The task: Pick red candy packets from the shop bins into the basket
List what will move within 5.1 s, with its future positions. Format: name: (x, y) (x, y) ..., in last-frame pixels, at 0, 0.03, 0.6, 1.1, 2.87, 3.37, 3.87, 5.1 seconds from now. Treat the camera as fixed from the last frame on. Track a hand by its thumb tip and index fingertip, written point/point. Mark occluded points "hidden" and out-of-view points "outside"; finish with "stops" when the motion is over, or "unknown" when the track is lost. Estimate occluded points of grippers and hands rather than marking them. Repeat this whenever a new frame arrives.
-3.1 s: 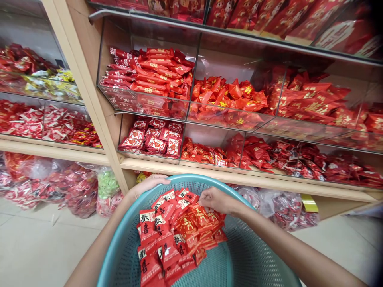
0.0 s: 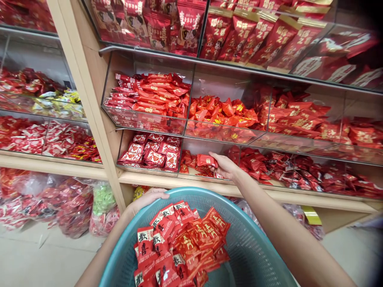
teal plastic basket: (196, 250) (195, 249) (195, 252) (195, 250) (189, 252) hidden hidden (192, 257)
plain red candy packet: (206, 161) (207, 161) (258, 174) hidden hidden hidden hidden hidden
red and gold candy packet: hidden hidden hidden hidden hidden (200, 167) (216, 174) (216, 216)
right hand: (208, 153)/(207, 158) (209, 153)/(208, 158) (260, 168)/(260, 172) (260, 162)/(261, 160) (195, 170)/(203, 165) (196, 165)/(201, 165) (213, 167)/(213, 166) (223, 214)/(222, 216)

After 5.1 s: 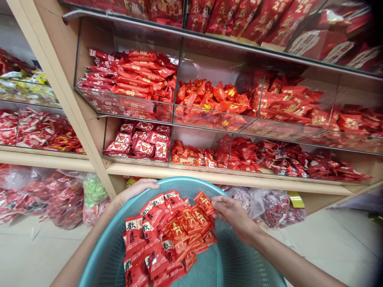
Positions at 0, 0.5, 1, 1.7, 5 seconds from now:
teal plastic basket: (181, 242) (181, 243) (184, 238) (184, 233) (185, 234)
right hand: (211, 201)/(211, 203) (211, 210)/(211, 211) (207, 158)/(203, 160) (196, 147)/(194, 148) (185, 157)/(190, 155)

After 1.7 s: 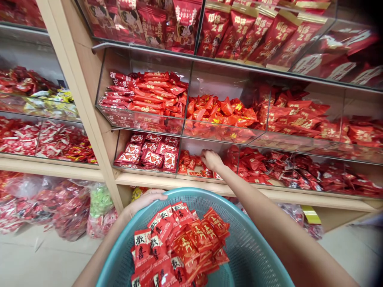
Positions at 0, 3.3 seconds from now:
right hand: (203, 157)/(201, 158) (193, 167)/(197, 166)

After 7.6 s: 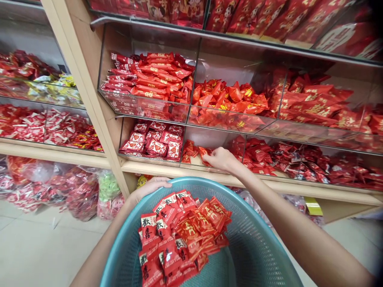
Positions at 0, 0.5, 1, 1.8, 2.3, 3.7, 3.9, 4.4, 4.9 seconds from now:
teal plastic basket: (199, 243) (199, 246) (198, 245) (188, 226) (190, 226) (198, 235) (195, 237) stops
red and gold candy packet: (205, 154) (193, 220) (189, 225) (190, 221) (191, 221) (190, 223) stops
red and gold candy packet: hidden hidden hidden hidden hidden (209, 168) (215, 187) (207, 187) (195, 183)
right hand: (202, 158)/(210, 165) (196, 227)/(203, 228) (188, 231)/(198, 228) (184, 142)/(186, 143) (183, 153)/(183, 156) (206, 172)/(207, 169) (213, 191)/(218, 190) (206, 191)/(209, 187) (195, 187)/(198, 178)

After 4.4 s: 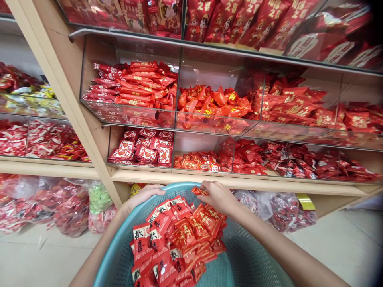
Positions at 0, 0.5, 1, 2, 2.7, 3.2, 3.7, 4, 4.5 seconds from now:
red and gold candy packet: (200, 191) (189, 188) (190, 198) (190, 203) stops
red and gold candy packet: hidden hidden hidden hidden hidden hidden hidden (190, 162) (205, 174)
right hand: (200, 196)/(202, 191) (188, 193)/(191, 183) (189, 201)/(192, 187) (192, 172)/(190, 164) (190, 168)/(190, 160) (183, 157)/(188, 151) (182, 166)/(184, 167) (184, 162)/(186, 166) (206, 164)/(206, 169)

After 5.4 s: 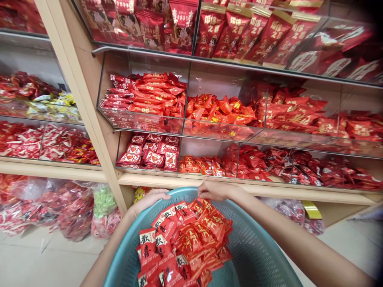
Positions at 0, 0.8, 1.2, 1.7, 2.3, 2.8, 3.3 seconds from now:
teal plastic basket: (199, 250) (197, 240) (196, 239) (197, 240) (198, 245) (199, 245) (193, 240)
right hand: (202, 197)/(203, 201) (199, 162)/(192, 159) (197, 161)/(192, 161) (199, 164)/(197, 162) (201, 169)/(198, 158) (202, 160)/(202, 150) (194, 158)/(192, 151)

